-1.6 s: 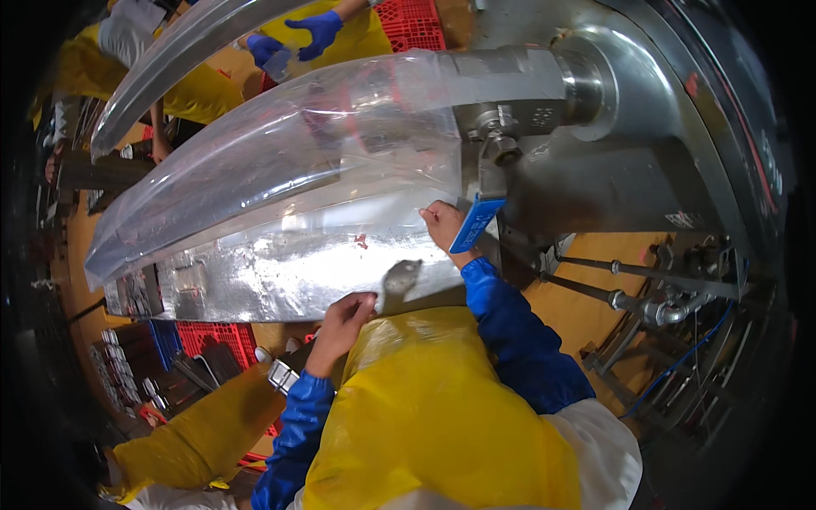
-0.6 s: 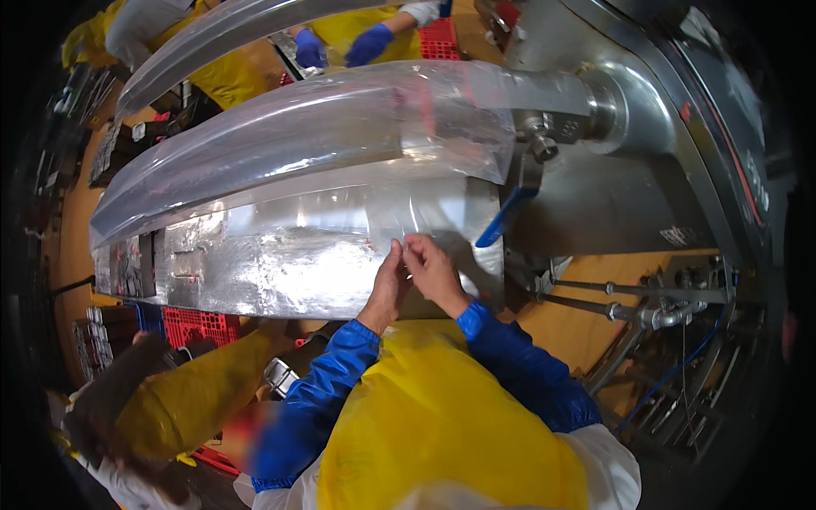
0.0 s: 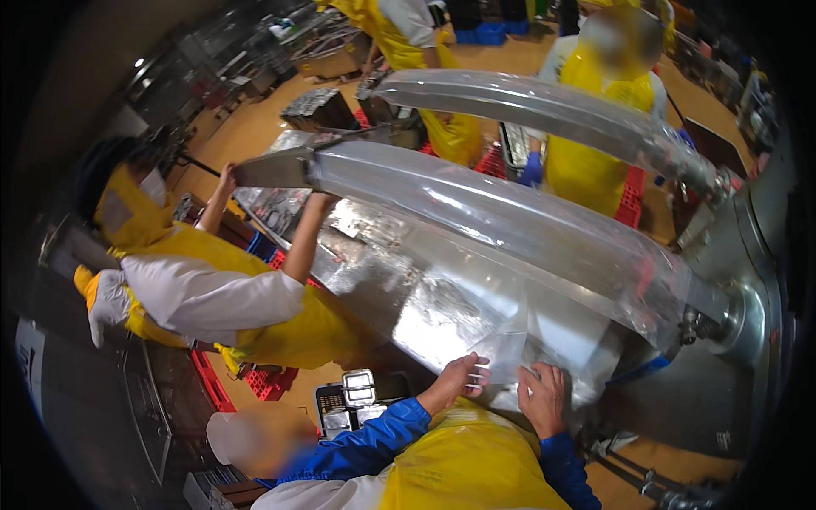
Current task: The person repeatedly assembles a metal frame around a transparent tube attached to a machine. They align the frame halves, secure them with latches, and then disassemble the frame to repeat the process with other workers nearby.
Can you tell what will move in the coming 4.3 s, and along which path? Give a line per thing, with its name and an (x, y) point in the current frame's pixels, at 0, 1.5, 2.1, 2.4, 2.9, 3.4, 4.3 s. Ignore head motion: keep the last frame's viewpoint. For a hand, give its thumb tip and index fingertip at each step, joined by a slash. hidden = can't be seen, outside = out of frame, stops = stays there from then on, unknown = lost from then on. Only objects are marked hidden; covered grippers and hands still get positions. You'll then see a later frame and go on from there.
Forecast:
blue valve lever: (641, 370) (641, 370) (641, 368) (643, 367) (617, 349) (609, 339) (644, 369)
long clear plastic bag: (485, 334) (505, 330) (538, 317) (568, 336) (535, 325) (518, 324) (505, 318)
left hand: (474, 354)/(487, 363) (490, 358)/(483, 338) (530, 320)/(547, 293) (568, 337)/(588, 304) (520, 315)/(517, 271) (504, 332)/(509, 309) (509, 360)/(509, 356)
right hand: (525, 380)/(523, 370) (549, 357)/(543, 359) (642, 351)/(647, 345) (646, 349)/(645, 345) (652, 338)/(641, 329) (669, 331)/(656, 318) (643, 357)/(634, 344)

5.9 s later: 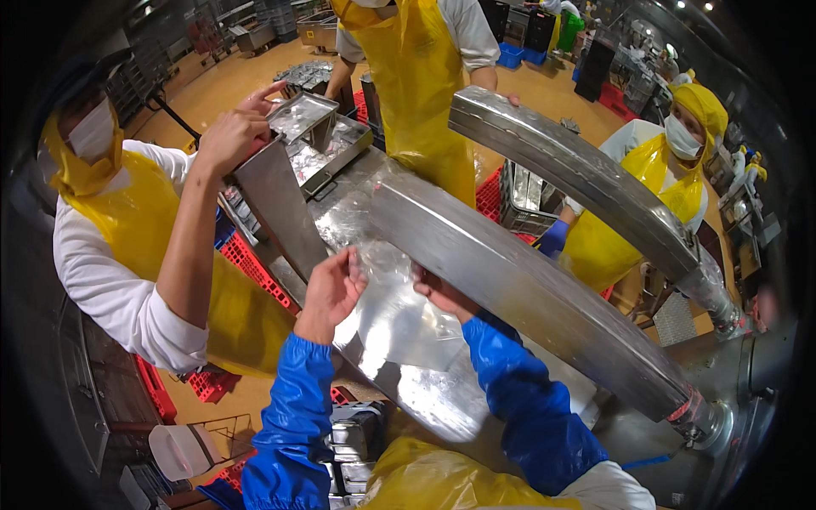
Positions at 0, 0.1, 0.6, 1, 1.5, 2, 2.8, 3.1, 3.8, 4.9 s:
long clear plastic bag: (389, 287) (380, 273) (395, 236) (438, 237) (504, 273) (542, 289) stops
long clear plastic bag: hidden hidden hidden hidden hidden (604, 418) (564, 387) (576, 411) (583, 434) (537, 459)
left hand: (342, 249)/(351, 248) (343, 212)/(351, 214) (508, 291)/(503, 288) (617, 372)/(613, 369) (672, 419)/(670, 417) (579, 497)/(592, 484) (476, 503)/(471, 493) (502, 460)/(496, 455) (505, 409)/(516, 411) (482, 445)/(471, 446)
right hand: (421, 266)/(419, 270) (420, 206)/(414, 211) (494, 281)/(484, 285) (556, 330)/(546, 331) (575, 479)/(566, 478) (564, 449)/(562, 450) (560, 406)/(563, 408) (543, 415)/(547, 416) (525, 463)/(544, 436) (516, 442)/(521, 438)

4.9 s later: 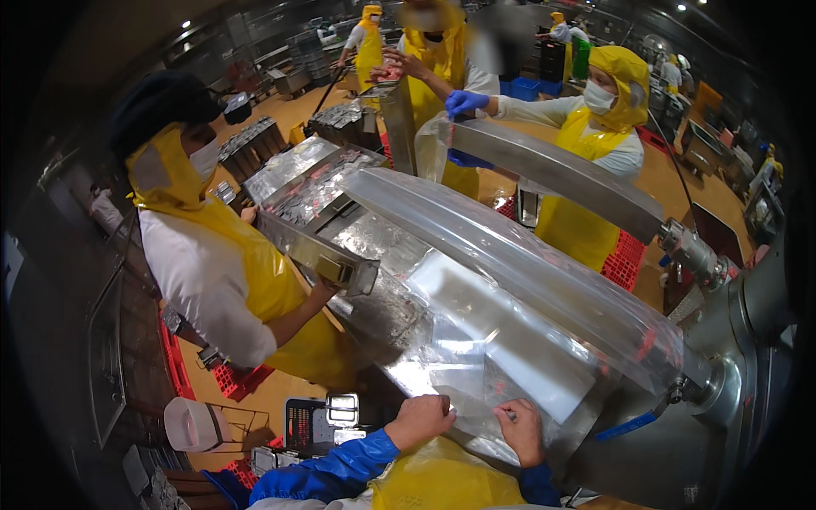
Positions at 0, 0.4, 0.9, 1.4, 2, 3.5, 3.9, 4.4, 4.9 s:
blue valve lever: (626, 426) (626, 426) (626, 426) (626, 426) (627, 425) (635, 422) (634, 424) (610, 408) (604, 400)
long clear plastic bag: (465, 370) (464, 368) (468, 373) (492, 371) (529, 385) (619, 378) (618, 384) (590, 373) (525, 359)
left hand: (456, 411)/(446, 412) (458, 401)/(457, 394) (458, 399)/(453, 399) (460, 401)/(448, 407) (505, 369)/(505, 347) (582, 389)/(585, 365) (583, 387)/(586, 363) (560, 359)/(558, 339) (511, 356)/(507, 330)
right hand: (493, 415)/(499, 412) (497, 410)/(503, 401) (506, 405)/(519, 398) (504, 403)/(498, 408) (653, 423)/(644, 407) (641, 408)/(639, 406) (640, 407)/(637, 406) (646, 399)/(632, 400) (657, 397)/(645, 392)

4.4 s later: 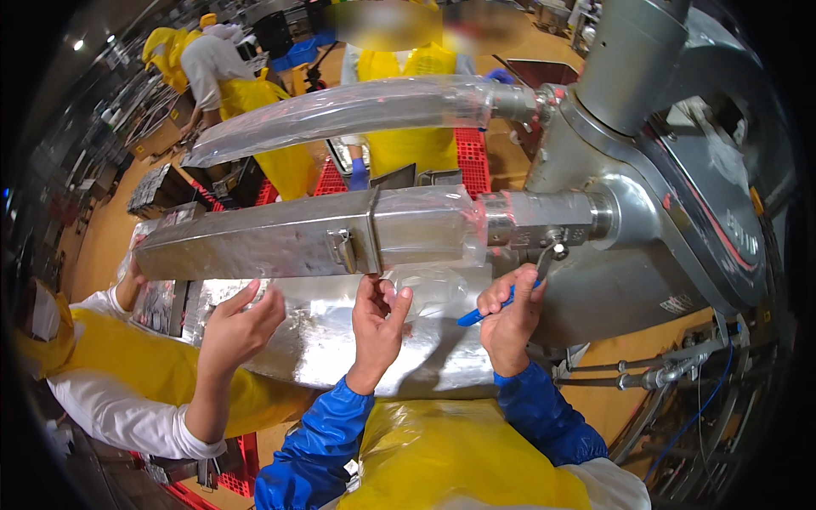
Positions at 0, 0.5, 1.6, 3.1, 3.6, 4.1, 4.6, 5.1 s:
blue valve lever: (491, 306) (480, 302) (524, 301) (531, 305) stops
long clear plastic bag: (431, 293) (389, 308) (403, 314) (249, 306) (206, 261) (262, 237) (340, 237) (351, 240)
left hand: (409, 290)/(396, 272) (368, 314)/(351, 292) (387, 325)/(372, 305) (190, 297)/(194, 294) (216, 261)/(218, 265) (371, 242)/(368, 246) (522, 256)/(514, 251) (407, 415)/(404, 399)
right hand: (533, 270)/(518, 278) (544, 261)/(526, 264) (533, 264)/(540, 259) (240, 255)/(235, 263) (289, 272)/(280, 280) (449, 323)/(438, 328) (529, 370)/(520, 372) (464, 325)/(470, 326)

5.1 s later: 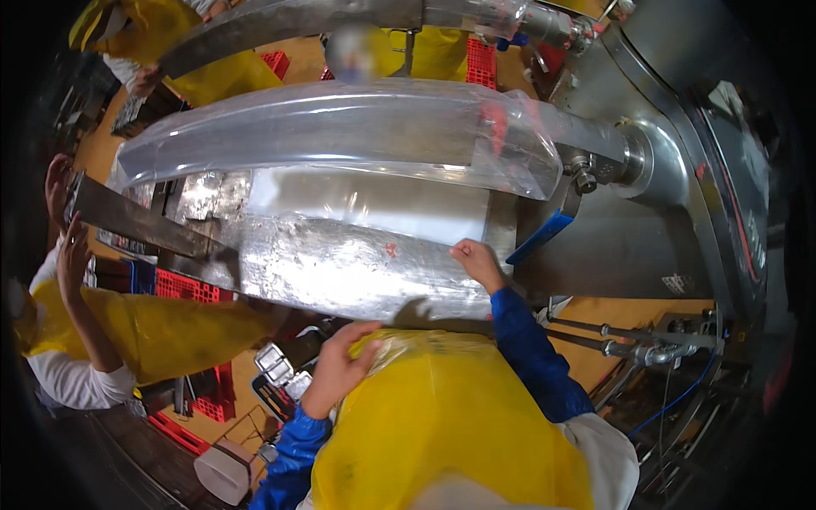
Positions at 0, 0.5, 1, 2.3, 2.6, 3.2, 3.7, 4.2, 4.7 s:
long clear plastic bag: (376, 207) (369, 202) (398, 214) (411, 233) (409, 238) (365, 252) (314, 269) (313, 275) (337, 255)
left hand: (380, 345)/(379, 327) (365, 377)/(357, 365) (373, 346)/(370, 336) (378, 237)/(392, 242) (366, 255)/(381, 266) (362, 292)/(334, 262) (344, 301)/(339, 286) (320, 276)/(320, 279) (344, 265)/(338, 279)
right hand: (451, 250)/(458, 252) (461, 234)/(466, 230) (454, 231)/(458, 229) (409, 275)/(416, 255) (417, 272)/(425, 273) (390, 284)/(392, 279) (388, 271)/(388, 263) (391, 276)/(390, 267) (444, 252)/(431, 260)

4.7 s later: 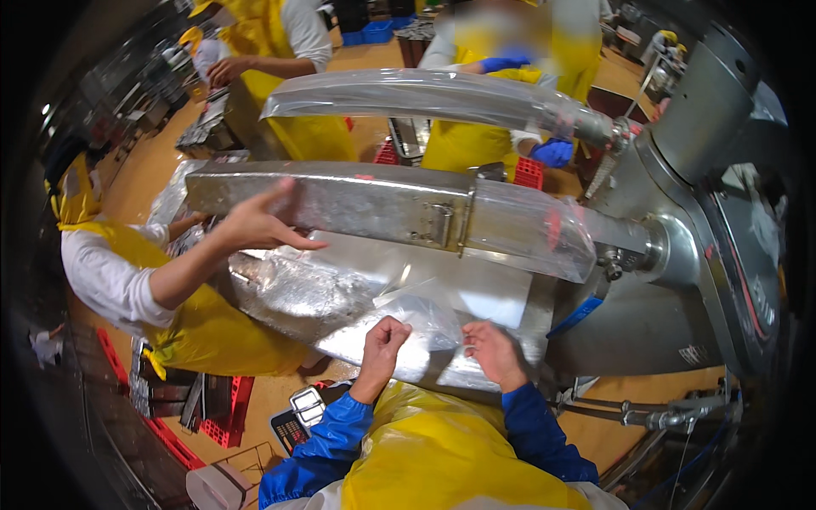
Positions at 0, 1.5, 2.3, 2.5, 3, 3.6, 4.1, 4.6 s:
blue valve lever: (576, 315) (583, 312) (536, 298) (533, 290) (558, 306) (570, 318) stops
long clear plastic bag: (421, 316) (519, 294) (420, 282) (412, 288) (404, 295) (433, 323) (407, 311) (260, 253)
left hand: (406, 328)/(398, 339) (532, 318)/(518, 285) (403, 278)/(383, 252) (408, 301)/(394, 274) (403, 310)/(391, 282) (475, 358)/(464, 335) (417, 341)/(415, 336) (222, 228)/(227, 230)
right hand: (491, 328)/(479, 334) (580, 297)/(579, 297) (600, 280)/(583, 275) (597, 269)/(580, 262) (580, 279)/(585, 271) (506, 342)/(501, 339) (453, 302)/(454, 301) (284, 205)/(275, 214)

